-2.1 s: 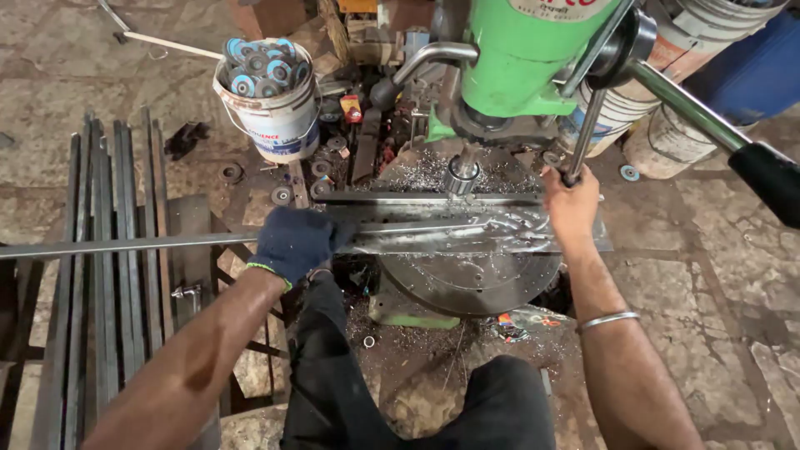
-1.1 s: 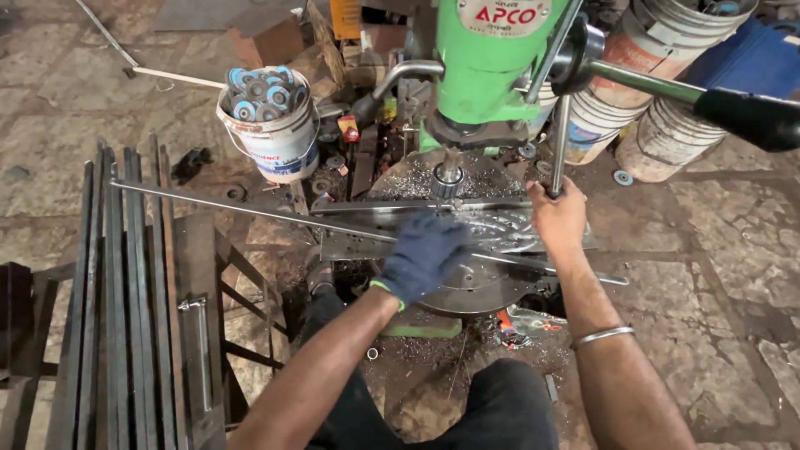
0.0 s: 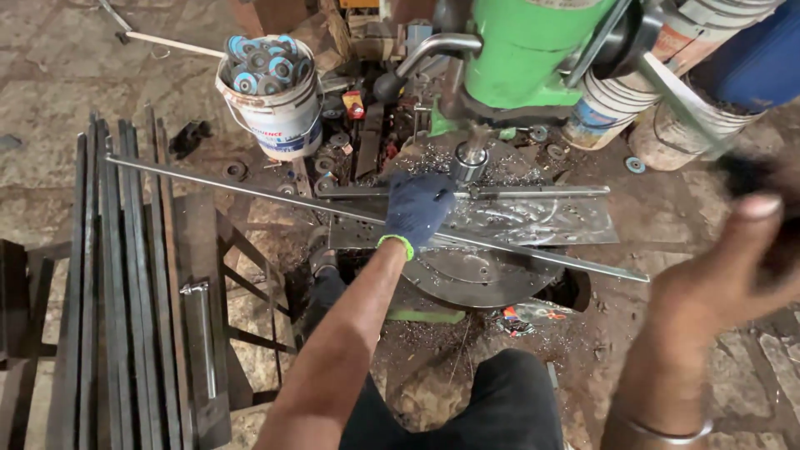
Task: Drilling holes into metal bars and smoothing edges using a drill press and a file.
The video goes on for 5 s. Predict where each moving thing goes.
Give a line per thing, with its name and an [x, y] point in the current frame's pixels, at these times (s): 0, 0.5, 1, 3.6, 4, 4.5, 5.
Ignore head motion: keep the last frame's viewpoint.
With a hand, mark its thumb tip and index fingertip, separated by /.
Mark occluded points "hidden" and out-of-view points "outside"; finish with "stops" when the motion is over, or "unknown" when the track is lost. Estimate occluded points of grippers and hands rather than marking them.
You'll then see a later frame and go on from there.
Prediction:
three-spoke drill press feed handle: [635, 44] [644, 40] [644, 40] hidden [667, 42] [660, 41] [645, 37]
left hand: [451, 195]/[452, 193] [468, 193]/[458, 195] [467, 189]/[459, 186] [421, 195]/[415, 182] stops
right hand: [746, 194]/[755, 180] [538, 164]/[508, 169] [487, 129]/[472, 129] unknown

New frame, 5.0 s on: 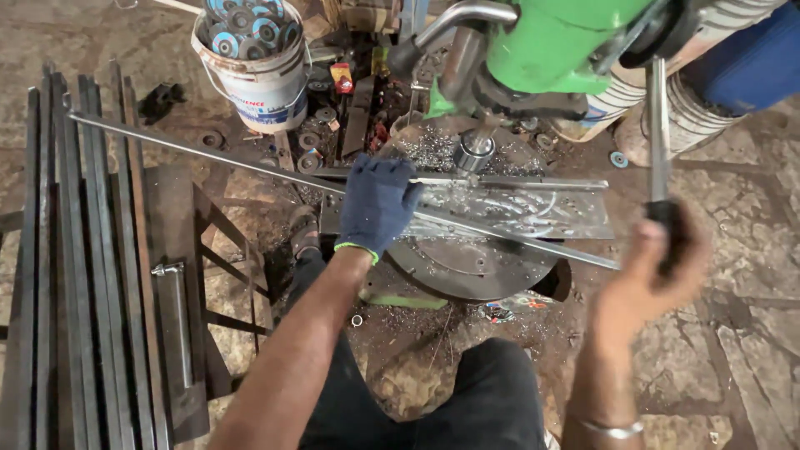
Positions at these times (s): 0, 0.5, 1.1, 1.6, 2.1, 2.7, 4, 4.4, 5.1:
left hand: [421, 186]/[410, 175] [462, 178]/[451, 183] [463, 177]/[452, 182] [462, 185]/[454, 185] [463, 183]/[455, 184] [411, 170]/[413, 154] [422, 184]/[419, 175] [423, 198]/[416, 173] [421, 198]/[415, 173]
right hand: [648, 217]/[677, 204] [606, 149]/[575, 144] [479, 112]/[473, 121] [530, 130]/[488, 115] [475, 113]/[459, 124] [504, 107]/[475, 111] [713, 160]/[784, 135] [549, 132]/[557, 132] [560, 178]/[574, 179]

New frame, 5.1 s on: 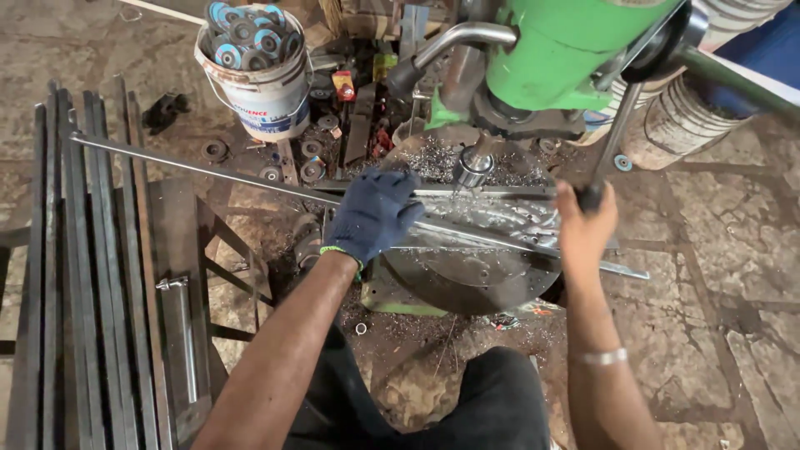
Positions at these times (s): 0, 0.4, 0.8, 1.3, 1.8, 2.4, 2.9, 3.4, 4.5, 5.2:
three-spoke drill press feed handle: [665, 45] [647, 43] [647, 43] [647, 43] [647, 43] [647, 43] hidden hidden hidden hidden
steel drill chuck: [474, 167] [474, 167] [461, 162] [460, 164] [462, 163] [462, 165] [449, 171] [449, 171] hidden hidden
left hand: [422, 207]/[417, 182] [455, 194]/[442, 196] [456, 188]/[446, 191] [452, 192]/[442, 193] [452, 194]/[445, 196] [457, 189]/[449, 187] [444, 187]/[431, 172] [452, 224]/[437, 178] unknown
right hand: [563, 185]/[577, 186] outside [481, 114]/[466, 118] [506, 132]/[466, 131] [502, 144]/[483, 127] [459, 121]/[447, 144] [645, 343]/[621, 338] [613, 440]/[606, 437] [527, 260]/[526, 259] [543, 265]/[537, 269]

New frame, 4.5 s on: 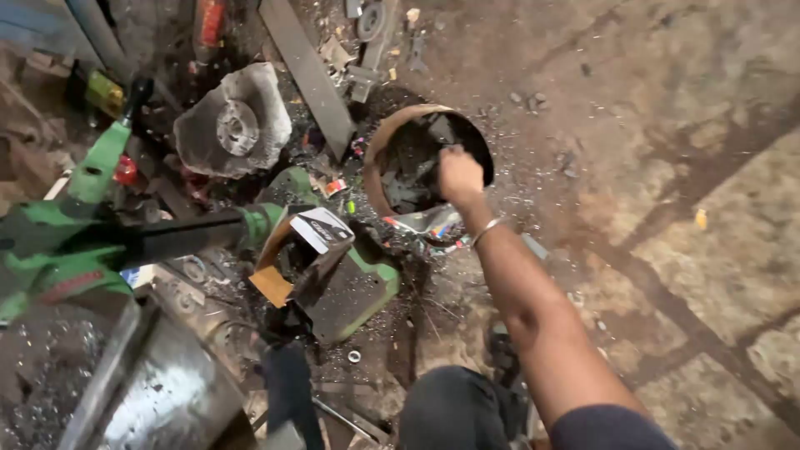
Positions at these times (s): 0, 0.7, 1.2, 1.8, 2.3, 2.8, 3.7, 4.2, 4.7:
small flat metal piece: hidden [432, 176] [433, 277] hidden hidden outside outside hidden hidden
right hand: [445, 164]/[447, 161] [445, 193]/[449, 192] [444, 299]/[434, 306] [382, 406]/[385, 387] outside outside [428, 372]/[432, 360] [428, 444]/[435, 429] outside/[452, 435]

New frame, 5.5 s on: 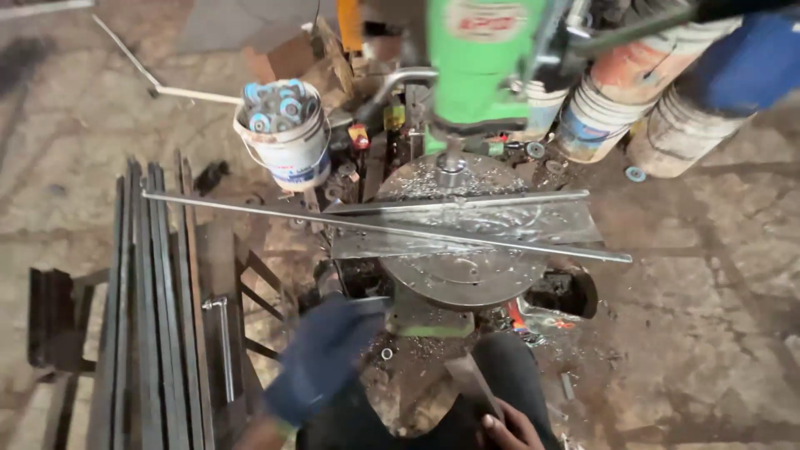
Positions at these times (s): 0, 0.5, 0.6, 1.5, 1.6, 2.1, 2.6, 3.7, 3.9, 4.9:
steel drill chuck: [450, 171] hidden hidden hidden hidden hidden hidden [470, 201] [455, 199] hidden
flat metal file: [475, 387] [572, 387] [579, 389] [585, 253] [556, 235] [600, 261] [576, 260] [630, 378] [622, 376] [622, 369]
left hand: [377, 327]/[378, 305] [528, 188]/[523, 188] [524, 193]/[528, 195] [516, 207]/[515, 206] [517, 206]/[518, 206] [514, 201]/[514, 202] [516, 198]/[514, 198] [423, 166]/[433, 161] [429, 157]/[435, 157] [563, 195]/[572, 191]
right hand: [484, 421]/[472, 396] [569, 418]/[553, 403] [574, 418]/[558, 404] [557, 267]/[556, 265] [539, 254]/[530, 257] [590, 269]/[578, 267] [552, 295]/[542, 272] [611, 405]/[591, 387] [607, 401]/[589, 381] [605, 397]/[587, 383]

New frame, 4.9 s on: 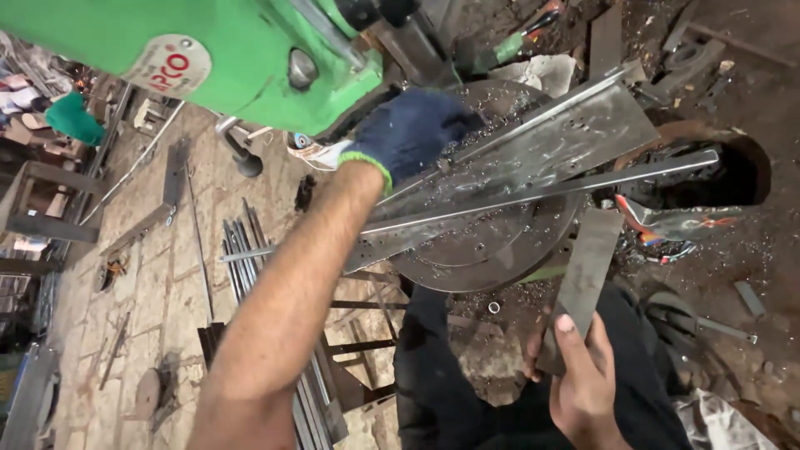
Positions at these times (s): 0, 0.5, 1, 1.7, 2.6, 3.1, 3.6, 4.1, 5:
flat metal file: [580, 288] [591, 289] [582, 246] [494, 187] [625, 214] [493, 165] [589, 190] [557, 278] [572, 268]
left hand: [466, 126]/[478, 119] [456, 138]/[455, 136] [444, 138]/[448, 141] [434, 147]/[434, 153] [432, 144]/[429, 149] [430, 142]/[428, 147] [441, 163]/[439, 169] [349, 118]/[355, 104] [428, 161]/[425, 140]
right hand: [566, 321]/[551, 312] [576, 320]/[562, 312] [562, 274]/[555, 272] [479, 205]/[476, 218] [561, 211]/[546, 211] [491, 187]/[483, 203] [559, 216]/[547, 218] [547, 306]/[526, 313] [553, 297]/[538, 298]

